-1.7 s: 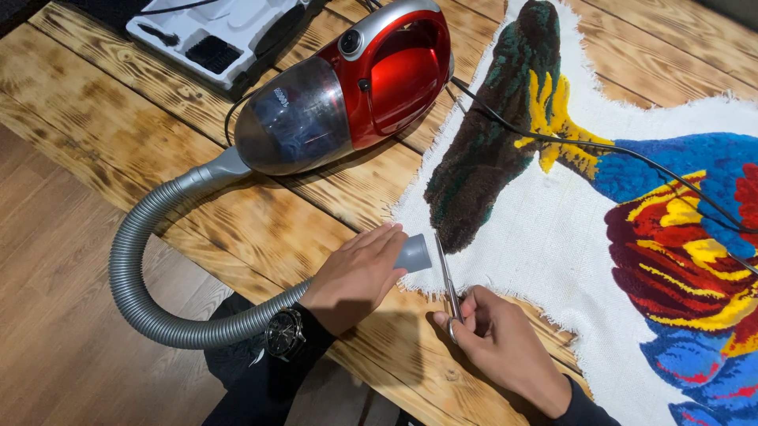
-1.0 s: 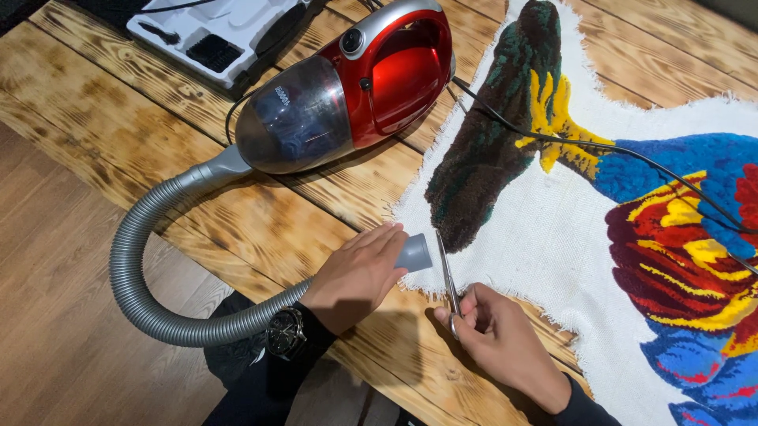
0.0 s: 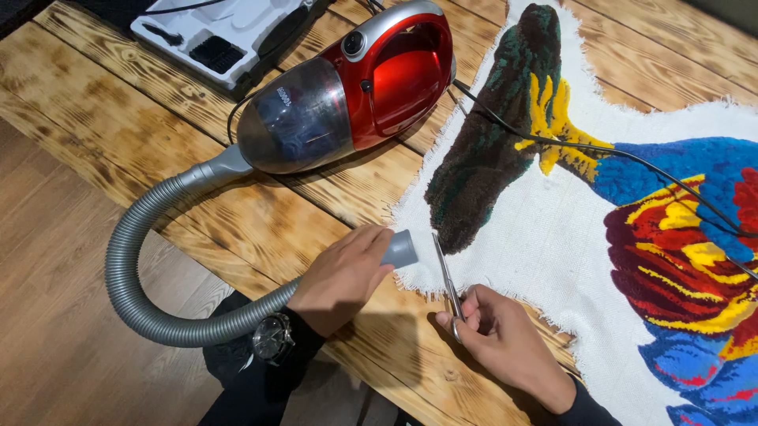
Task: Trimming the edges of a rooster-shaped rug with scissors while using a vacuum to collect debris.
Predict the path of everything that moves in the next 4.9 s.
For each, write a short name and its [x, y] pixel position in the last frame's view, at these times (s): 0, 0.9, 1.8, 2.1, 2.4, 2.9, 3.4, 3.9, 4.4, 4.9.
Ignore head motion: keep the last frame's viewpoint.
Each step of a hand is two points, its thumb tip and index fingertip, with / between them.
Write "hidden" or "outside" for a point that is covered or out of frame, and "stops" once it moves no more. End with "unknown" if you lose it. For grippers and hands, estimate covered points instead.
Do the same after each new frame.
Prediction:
gray ribbed vacuum hose with nozzle: [140, 315] [156, 310] [151, 319] [149, 317] [147, 315] [159, 324] [177, 322] [152, 319] [149, 315] [148, 313]
steel scissors: [450, 289] [491, 307] [513, 293] [509, 299] [475, 299] [560, 303] stops
metal tweezers: hidden hidden hidden hidden hidden outside [739, 242] [485, 259] [471, 264] [456, 266]
left hand: [395, 271]/[387, 231] [428, 267]/[432, 233] [413, 284]/[410, 246] [410, 285]/[407, 250] [410, 282]/[407, 248] [425, 293]/[415, 265] [424, 285]/[411, 248] [428, 281]/[412, 252] stops
right hand: [440, 318]/[474, 330] [503, 324]/[506, 345] [533, 320]/[533, 292] [532, 312]/[518, 291] [486, 293]/[482, 283] [747, 271]/[750, 263] [740, 260]/[750, 253] [477, 266]/[478, 254] [462, 272]/[463, 255] [457, 277]/[457, 260]

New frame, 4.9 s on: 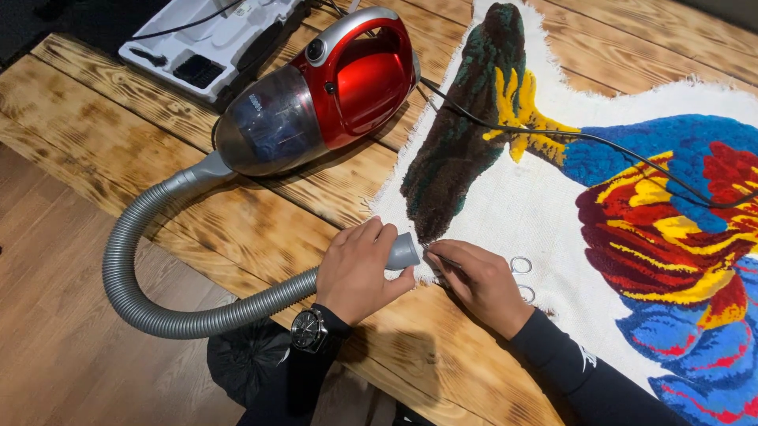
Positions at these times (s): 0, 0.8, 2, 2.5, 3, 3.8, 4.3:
metal tweezers: [434, 254] [423, 250] [424, 246] [425, 245] [513, 225] [491, 207] [491, 207]
left hand: [412, 271]/[390, 244] [409, 268]/[391, 245] [410, 267]/[391, 243] [410, 268]/[391, 244] [388, 265]/[371, 236] [417, 313]/[406, 279] [396, 323]/[405, 260]
right hand: [435, 265]/[434, 249] [440, 268]/[433, 249] [444, 271]/[432, 249] [444, 268]/[435, 248] [500, 239]/[499, 232] [414, 237]/[413, 214] [412, 235]/[418, 211]

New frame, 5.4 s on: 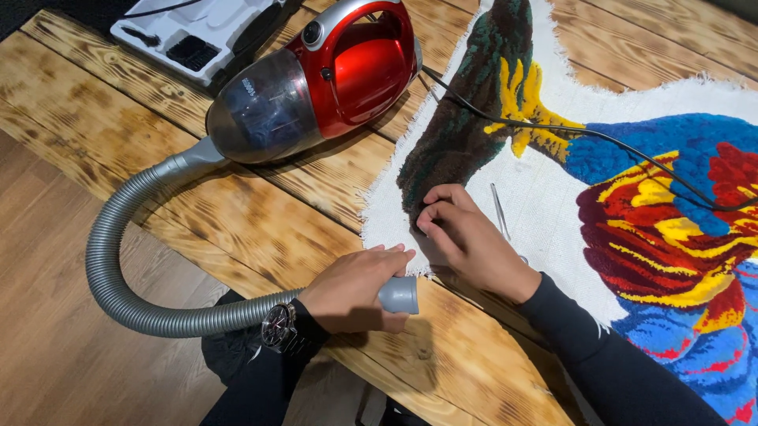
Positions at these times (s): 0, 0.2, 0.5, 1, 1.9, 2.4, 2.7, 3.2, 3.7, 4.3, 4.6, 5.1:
gray ribbed vacuum hose with nozzle: [120, 304] [121, 304] [118, 309] [117, 310] [90, 330] [124, 304] [122, 308] [121, 315] stops
steel scissors: [523, 260] [523, 260] [523, 260] [523, 260] [476, 277] [473, 288] [479, 295] [481, 247] [461, 247] stops
left hand: [401, 321]/[407, 257] [402, 320]/[409, 254] [397, 315]/[392, 266] [394, 304]/[387, 261] [354, 288]/[339, 256] [415, 265]/[393, 237] [403, 269]/[380, 241] stops
right hand: [423, 230]/[425, 225] [427, 233]/[424, 230] [451, 247]/[439, 241] [416, 246]/[413, 235] [500, 287]/[488, 264] [506, 307]/[499, 281] [512, 315]/[501, 283] [513, 279]/[517, 253] [493, 272]/[488, 249] [500, 268]/[489, 248] [488, 279]/[484, 254] [498, 273]/[485, 253]

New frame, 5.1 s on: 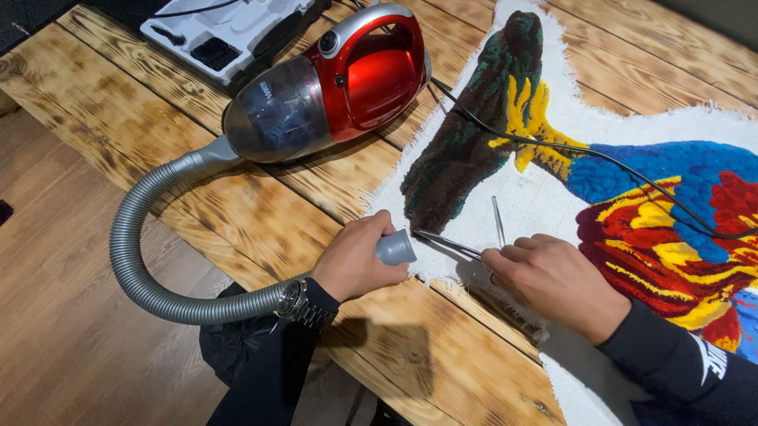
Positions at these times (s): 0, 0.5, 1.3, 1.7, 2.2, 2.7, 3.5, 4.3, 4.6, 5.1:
gray ribbed vacuum hose with nozzle: [143, 292] [144, 293] [146, 294] [145, 293] [151, 291] [154, 309] [162, 315] [153, 288] [144, 278] [137, 272]
steel scissors: [464, 250] [451, 253] [448, 253] [475, 264] [476, 239] [464, 222] [469, 213] [465, 272] stops
left hand: [405, 268]/[386, 242] [406, 269]/[387, 242] [409, 268]/[391, 244] [410, 268]/[391, 245] [413, 264]/[392, 240] [414, 267]/[389, 246] [411, 265]/[388, 248] [404, 252]/[397, 227] [401, 250]/[390, 219] [406, 252]/[395, 217]
right hand: [501, 279]/[490, 259] [489, 280]/[480, 262] [491, 282]/[479, 266] [505, 299]/[501, 268] [520, 252]/[517, 235] [519, 213]/[500, 206] [515, 211]/[499, 203] [485, 282]/[480, 305] [492, 280]/[480, 302] [497, 278]/[482, 300]

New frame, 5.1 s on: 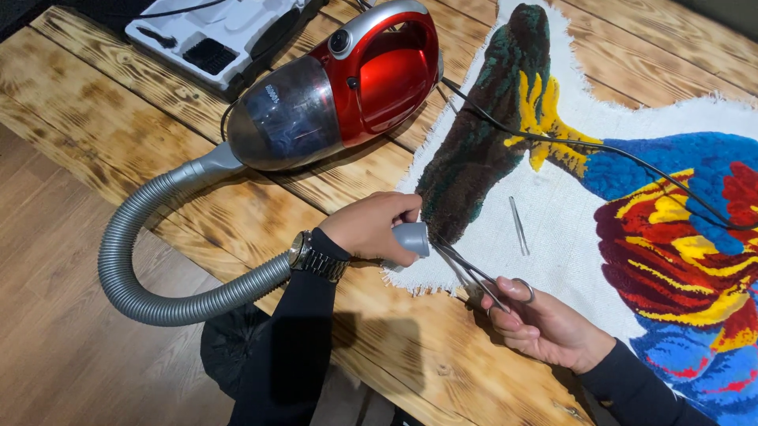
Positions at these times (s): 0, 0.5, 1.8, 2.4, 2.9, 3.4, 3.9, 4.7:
gray ribbed vacuum hose with nozzle: [131, 301] [132, 291] [128, 287] stops
steel scissors: [474, 276] [472, 282] [479, 284] [480, 281] [478, 288] stops
right hand: [504, 282]/[490, 306] [495, 298]/[501, 311] [498, 309]/[514, 325] [501, 302]/[515, 317] [491, 319]/[510, 326] [492, 318]/[513, 326] [488, 329]/[521, 329] [485, 323]/[513, 323]

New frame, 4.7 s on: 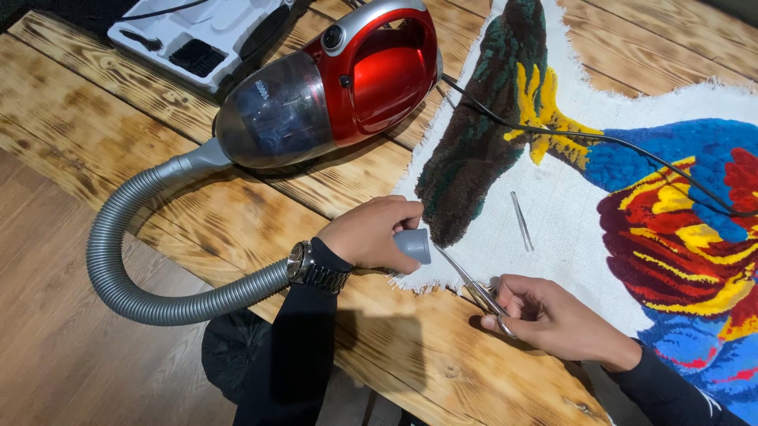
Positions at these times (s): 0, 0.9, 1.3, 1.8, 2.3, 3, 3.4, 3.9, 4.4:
right hand: [486, 323]/[514, 322] [484, 326]/[519, 325] [487, 328]/[517, 326] [484, 321]/[512, 321] [484, 326]/[518, 323] [479, 325]/[510, 323] [477, 323]/[506, 326] [481, 316]/[499, 332] [476, 326]/[497, 333]

